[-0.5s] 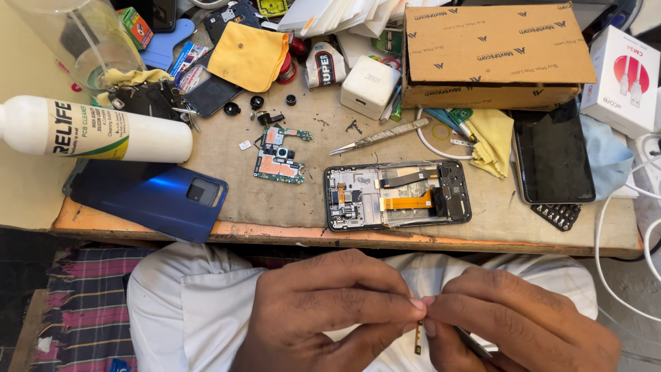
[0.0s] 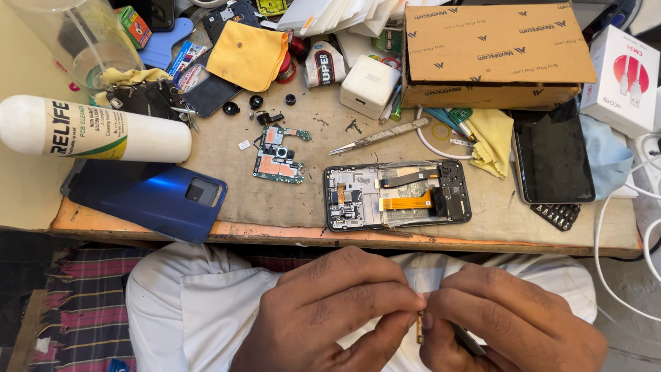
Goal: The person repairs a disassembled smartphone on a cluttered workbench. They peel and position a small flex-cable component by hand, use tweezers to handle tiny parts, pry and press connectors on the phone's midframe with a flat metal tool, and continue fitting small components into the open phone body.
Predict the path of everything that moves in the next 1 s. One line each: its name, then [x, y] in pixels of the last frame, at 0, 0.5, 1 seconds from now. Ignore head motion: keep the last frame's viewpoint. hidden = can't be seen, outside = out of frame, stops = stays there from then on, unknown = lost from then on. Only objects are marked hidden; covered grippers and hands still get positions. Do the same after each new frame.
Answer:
small gold and black flex cable: [419, 328] [418, 315] [416, 314]
dark metal tweezers: [468, 342] [460, 328] [458, 328]

